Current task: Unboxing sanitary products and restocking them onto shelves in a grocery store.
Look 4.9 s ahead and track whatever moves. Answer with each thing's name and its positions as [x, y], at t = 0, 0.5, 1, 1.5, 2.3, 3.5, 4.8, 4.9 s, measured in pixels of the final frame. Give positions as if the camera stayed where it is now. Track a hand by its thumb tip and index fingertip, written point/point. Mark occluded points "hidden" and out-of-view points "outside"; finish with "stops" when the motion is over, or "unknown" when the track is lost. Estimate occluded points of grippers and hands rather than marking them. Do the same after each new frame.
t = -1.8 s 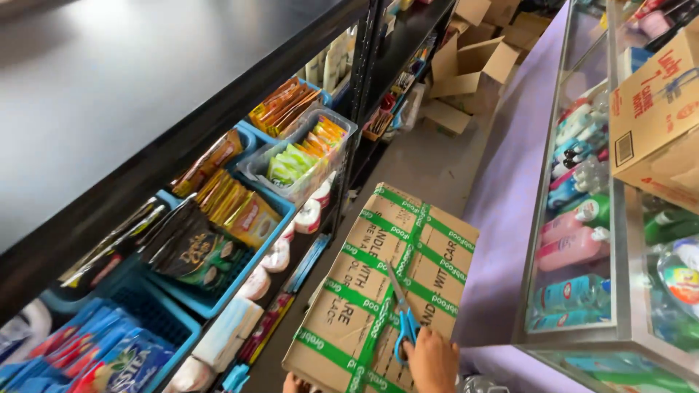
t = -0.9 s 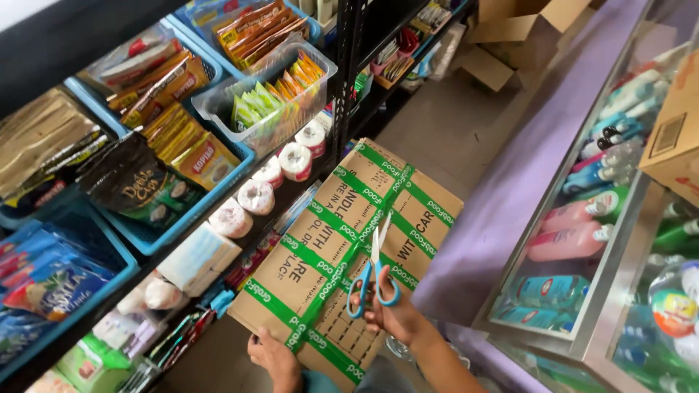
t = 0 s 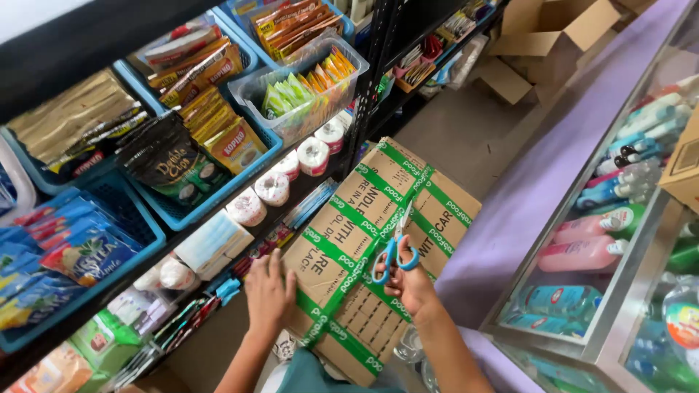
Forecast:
blue-handled scissors: [395, 245] [384, 344] outside outside [334, 385] [316, 377] [348, 349] [350, 354]
left hand: [291, 271]/[275, 249] [308, 316]/[308, 267] [309, 310]/[310, 266] [303, 297]/[311, 266] [299, 300]/[308, 273] [305, 355]/[329, 289] [309, 350]/[329, 288] [309, 351]/[334, 292]
right hand: [410, 237]/[387, 257] [383, 368]/[362, 371] outside outside outside [301, 392]/outside [347, 355]/[330, 380] [359, 357]/[334, 384]

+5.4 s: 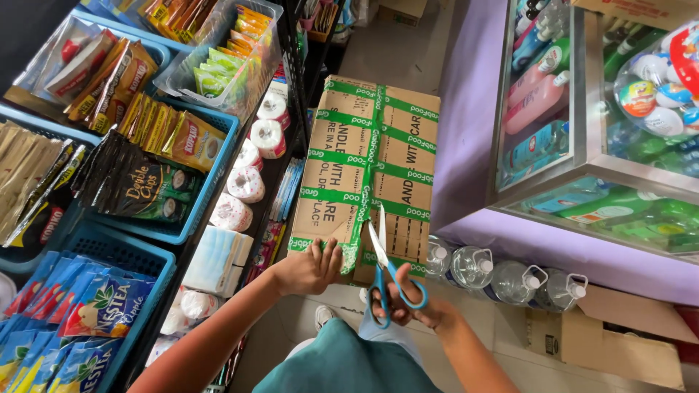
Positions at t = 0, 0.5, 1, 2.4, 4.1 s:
blue-handled scissors: [386, 265] [362, 246] [374, 232] [376, 130] [377, 123]
cardboard box with green tape: [367, 178] [366, 180] [367, 183] [361, 194] [331, 215]
left hand: [332, 262]/[334, 244] [326, 265]/[334, 248] [322, 266]/[334, 249] [310, 277]/[317, 261] [225, 325]/[223, 315]
right hand: [410, 263]/[378, 304] [361, 231]/[364, 268] [369, 220]/[361, 251] [378, 108]/[370, 147] [385, 105]/[379, 140]

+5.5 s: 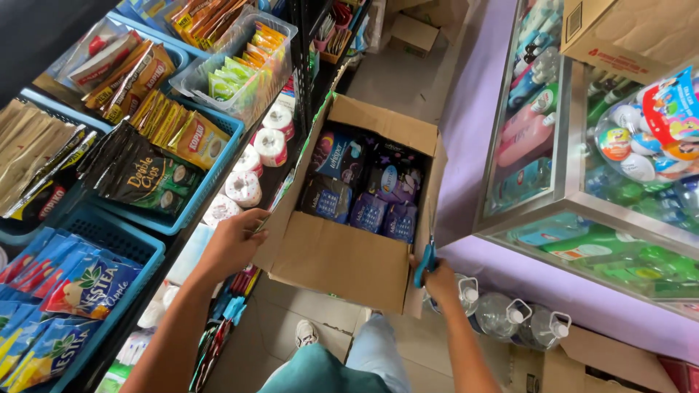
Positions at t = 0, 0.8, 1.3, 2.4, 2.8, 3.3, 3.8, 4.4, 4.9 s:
blue-handled scissors: [428, 253] [443, 293] [421, 254] [418, 133] [413, 94] [394, 102] [399, 124] [385, 124] [397, 120]
cardboard box with green tape: [358, 202] [362, 229] [349, 204] [362, 210] [359, 204] [358, 207] [338, 219] stops
left hand: [267, 233]/[270, 216] [255, 278]/[265, 259] [248, 240]/[241, 223] [363, 320]/[320, 323] [382, 305]/[329, 313] [372, 307]/[326, 301] [309, 319]/[268, 304] [329, 328]/[292, 318] [326, 327]/[284, 315]
right hand: [413, 259]/[434, 263] [428, 308]/[431, 289] [414, 271]/[413, 268] [419, 148]/[437, 139] [415, 111]/[427, 105] [391, 121]/[399, 111] [394, 138]/[409, 139] [381, 136]/[395, 129] [392, 137]/[400, 130]

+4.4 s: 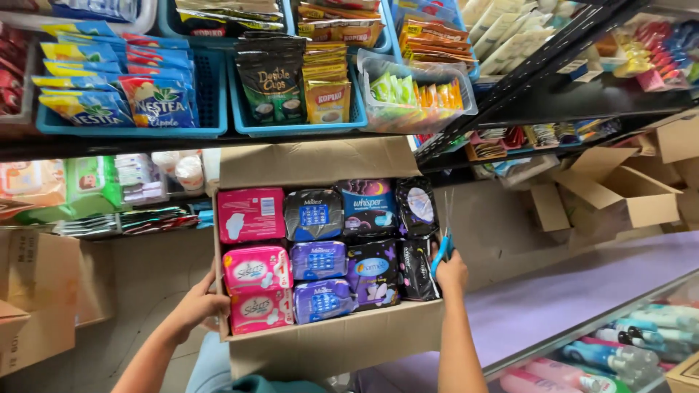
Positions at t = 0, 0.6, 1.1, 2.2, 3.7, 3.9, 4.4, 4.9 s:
blue-handled scissors: [446, 240] [457, 247] [544, 161] hidden [518, 103] stops
black and purple Charmee pad pack: [416, 205] [416, 205] [416, 205] [416, 205] [438, 196] [441, 182] [375, 226] [308, 225]
black and blue Whisper pad pack: [419, 269] [419, 269] [419, 269] [419, 269] [419, 269] [419, 269] [419, 269] [409, 253]
right hand: [433, 244]/[447, 253] [439, 254]/[450, 258] [515, 174]/[513, 185] [498, 106]/[502, 100] [430, 212]/[470, 181] [456, 205]/[482, 187] [405, 219]/[381, 178] [395, 272]/[427, 246]

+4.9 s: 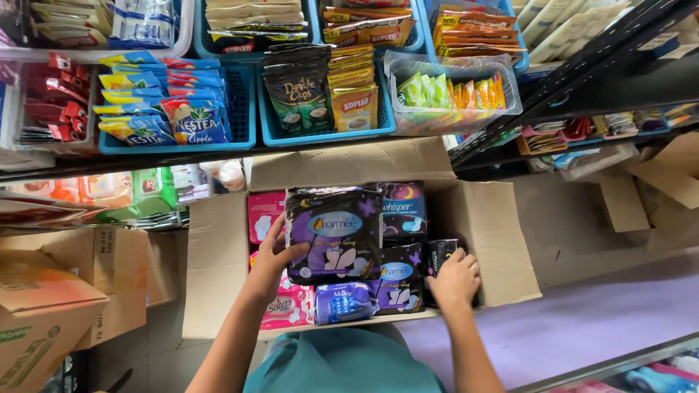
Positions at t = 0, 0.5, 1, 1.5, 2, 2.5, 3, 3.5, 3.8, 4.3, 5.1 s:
black and purple Charmee pad pack: [333, 235] [332, 249] [314, 246] [281, 243] [250, 244] [307, 255] [327, 263] [300, 262] [283, 292] stops
black and blue Whisper pad pack: [442, 260] [453, 262] [411, 242] [417, 250] [447, 234] [448, 265] [448, 265] [450, 239] [446, 250] [474, 249] [349, 281]
left hand: [306, 247]/[292, 210] [305, 261]/[305, 230] [287, 268]/[283, 234] [257, 270]/[249, 235] [222, 268]/[222, 238] [273, 276]/[275, 233] [317, 287]/[302, 249] [300, 271]/[242, 237] [331, 271]/[319, 241] [380, 277]/[393, 255] [274, 282]/[325, 258]
right hand: [427, 278]/[461, 253] [440, 270]/[474, 249] [448, 248]/[440, 234] [434, 263]/[436, 229] [432, 234]/[470, 213] [403, 241]/[403, 202] [378, 254]/[378, 212] [427, 259]/[462, 221] [429, 254]/[454, 221] [443, 278]/[475, 255] [405, 219]/[403, 218]

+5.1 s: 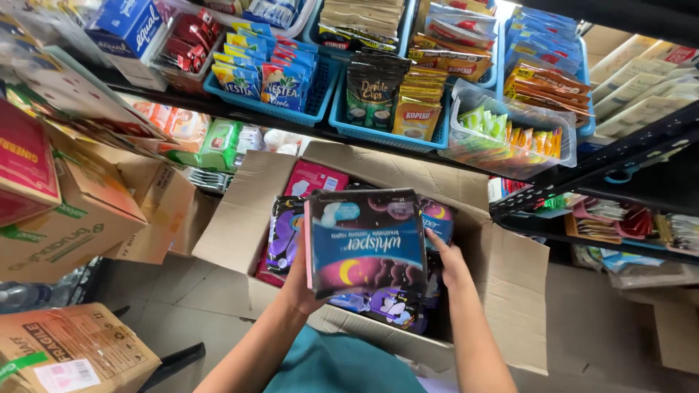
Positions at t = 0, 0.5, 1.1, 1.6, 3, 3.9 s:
black and purple Charmee pad pack: [289, 235] [289, 235] [289, 235] [289, 235] [289, 235] [318, 230]
black and blue Whisper pad pack: [364, 243] [367, 249] [400, 258] [372, 225] [475, 220] [449, 206]
black and blue Whisper pad pack: [435, 225] [489, 223] [493, 224] [468, 233] [459, 258] [425, 235]
left hand: [301, 225]/[348, 223] [314, 231]/[348, 225] [362, 289]/[370, 260] [369, 259]/[361, 245] [455, 215]/[447, 192] [311, 229]/[283, 208]
right hand: [428, 232]/[427, 234] [511, 250]/[487, 229] [517, 255]/[482, 229] [493, 273]/[472, 261] [446, 275]/[466, 264] [436, 217]/[466, 199]

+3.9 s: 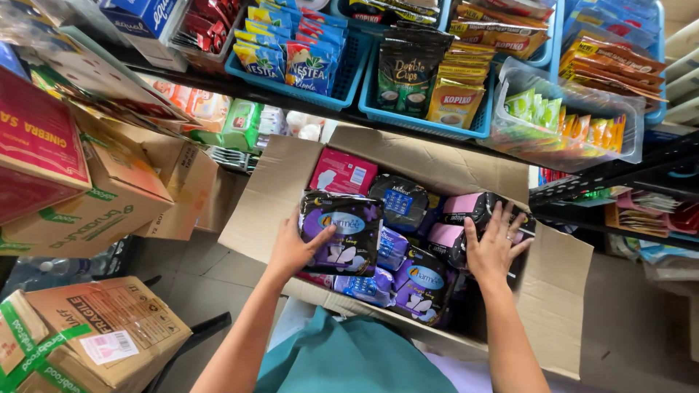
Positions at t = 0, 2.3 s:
black and purple Charmee pad pack: [340, 234] outside
left hand: [332, 230]/[303, 204] outside

